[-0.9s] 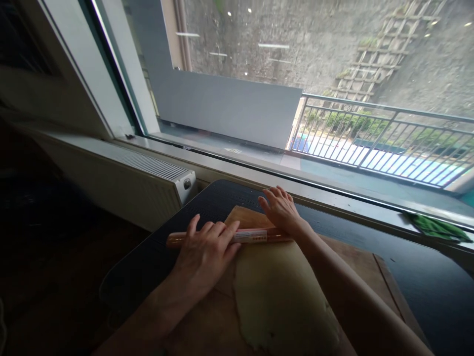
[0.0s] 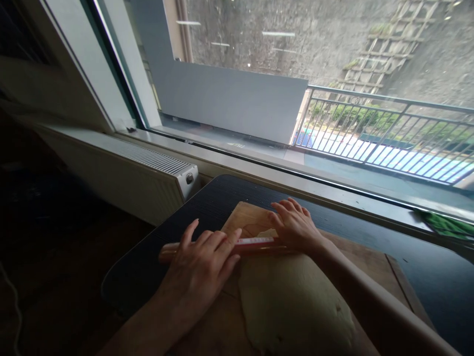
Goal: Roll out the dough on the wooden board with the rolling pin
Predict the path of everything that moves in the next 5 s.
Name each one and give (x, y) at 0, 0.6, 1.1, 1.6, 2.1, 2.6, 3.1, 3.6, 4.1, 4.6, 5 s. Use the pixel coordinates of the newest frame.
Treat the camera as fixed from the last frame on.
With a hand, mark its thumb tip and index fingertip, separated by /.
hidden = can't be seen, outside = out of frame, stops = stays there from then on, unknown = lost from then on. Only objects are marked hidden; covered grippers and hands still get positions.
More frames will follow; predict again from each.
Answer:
wooden rolling pin: (237, 247) (238, 247) (238, 244) (250, 269) (249, 261) (239, 254) (241, 278) (237, 280) (244, 229) (250, 228) (311, 240)
left hand: (235, 254)/(244, 234) (241, 252)/(246, 234) (249, 249)/(253, 231) (257, 272)/(266, 254) (245, 265)/(253, 247) (243, 258)/(246, 240) (231, 293)/(242, 266) (222, 304)/(238, 273) (238, 232)/(243, 219) (263, 226)/(257, 225) (344, 256)/(321, 249)
right hand: (271, 215)/(271, 208) (271, 211)/(271, 204) (270, 214)/(272, 206) (293, 254)/(289, 232) (296, 241)/(287, 227) (269, 216)/(264, 211) (280, 238)/(268, 221) (262, 229)/(254, 217) (277, 205)/(275, 202) (286, 201)/(283, 201) (338, 228)/(328, 225)

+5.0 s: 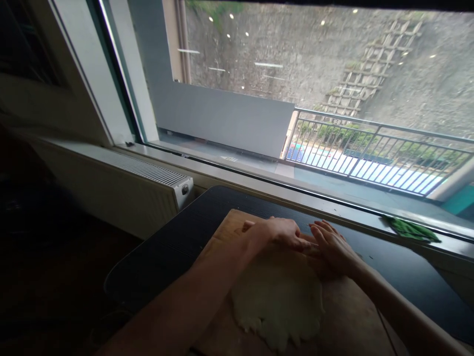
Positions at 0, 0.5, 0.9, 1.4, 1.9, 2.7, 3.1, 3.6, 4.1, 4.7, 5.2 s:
wooden rolling pin: (293, 239) (261, 228) (256, 225) (250, 223) (246, 223) (268, 259) (273, 244) (266, 242) (269, 243) (269, 241) (268, 238)
left hand: (315, 248)/(300, 246) (248, 231)/(256, 224) (248, 228)/(253, 216) (245, 227)/(251, 214) (246, 228)/(248, 215) (276, 268)/(282, 254) (277, 242)/(283, 235) (276, 241)/(277, 241) (278, 247)/(284, 238) (280, 251)/(286, 239) (277, 240)/(282, 230)
right hand: (314, 228)/(308, 227) (288, 216)/(285, 212) (282, 222)/(278, 218) (280, 217)/(276, 218) (273, 227)/(273, 221) (304, 262)/(297, 246) (294, 258)/(287, 241) (291, 273)/(287, 243) (300, 255)/(297, 239) (307, 234)/(306, 224) (309, 233)/(305, 226)

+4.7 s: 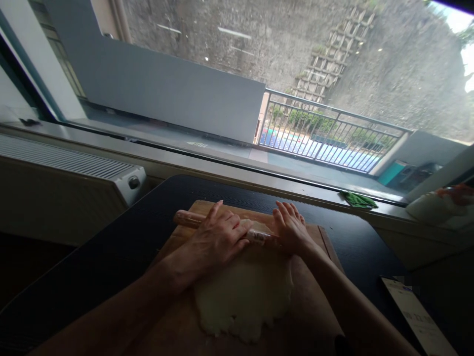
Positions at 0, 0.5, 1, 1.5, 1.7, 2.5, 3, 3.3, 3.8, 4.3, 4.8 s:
wooden rolling pin: (238, 232) (237, 229) (238, 239) (282, 277) (323, 283) (335, 305) (333, 282) (244, 248) (250, 266) (249, 245) (251, 238)
left hand: (249, 242)/(255, 228) (246, 231)/(251, 220) (251, 245)/(256, 240) (286, 259)/(277, 260) (294, 240)/(292, 236) (305, 261)/(301, 242) (316, 239)/(306, 245) (276, 234)/(272, 232) (287, 272)/(291, 254) (298, 255)/(299, 234) (299, 247)/(300, 230)
right hand: (277, 219)/(277, 209) (279, 218)/(276, 211) (272, 250)/(273, 231) (330, 311)/(328, 314) (374, 323)/(365, 323) (384, 348)/(367, 313) (373, 314)/(360, 302) (295, 281)/(282, 273) (340, 280)/(328, 263) (339, 280)/(329, 266) (337, 281)/(329, 274)

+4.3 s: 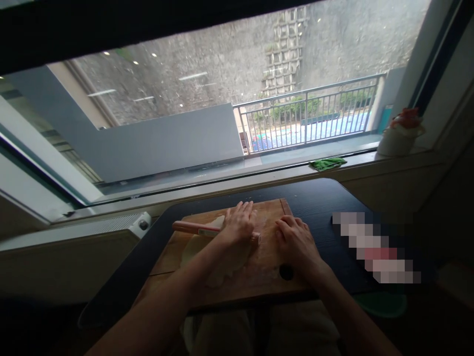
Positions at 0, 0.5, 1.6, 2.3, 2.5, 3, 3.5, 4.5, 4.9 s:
wooden rolling pin: (215, 231) (219, 227) (167, 249) (205, 222) (213, 223) (215, 221) (207, 234) (212, 227) (213, 229)
sheet of dough: (218, 251) (218, 251) (218, 251) (218, 251) (218, 251) (218, 251) (218, 251) (218, 241) (215, 238)
left hand: (257, 226)/(257, 211) (260, 220)/(260, 207) (194, 221)/(196, 229) (237, 209)/(236, 215) (244, 214)/(247, 212) (255, 216)/(255, 207) (243, 233)/(244, 216) (236, 215)/(236, 214) (236, 211)/(236, 214)
right hand: (281, 230)/(277, 223) (280, 230)/(278, 229) (238, 234)/(244, 226) (263, 212)/(257, 201) (277, 219)/(270, 209) (276, 217)/(271, 207) (275, 219)/(269, 209) (251, 238)/(248, 233) (250, 237)/(247, 232)

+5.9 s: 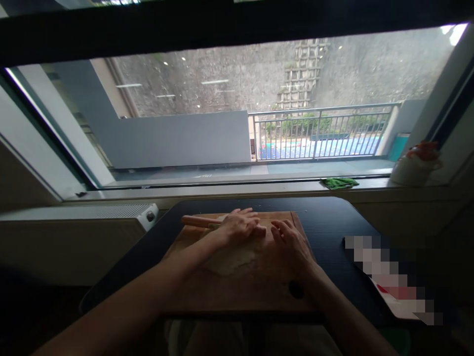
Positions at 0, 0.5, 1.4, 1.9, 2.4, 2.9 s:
wooden rolling pin: (223, 225) (224, 226) (214, 241) (219, 232) (220, 229) (215, 236)
left hand: (257, 221)/(261, 219) (265, 217)/(262, 211) (248, 253)/(254, 239) (263, 229)/(263, 218) (266, 220)/(266, 211) (263, 236)/(265, 223)

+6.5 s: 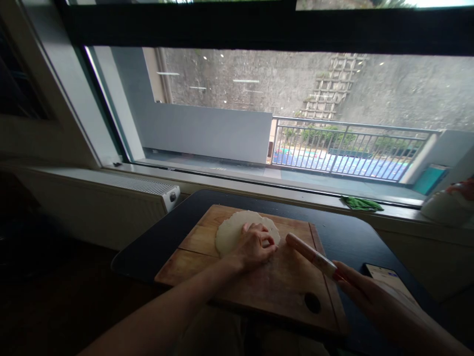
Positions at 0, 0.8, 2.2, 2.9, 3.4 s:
left hand: (277, 246)/(274, 246) (275, 255)/(279, 250) (264, 260)/(268, 256) (246, 268)/(252, 259) (241, 265)/(246, 263)

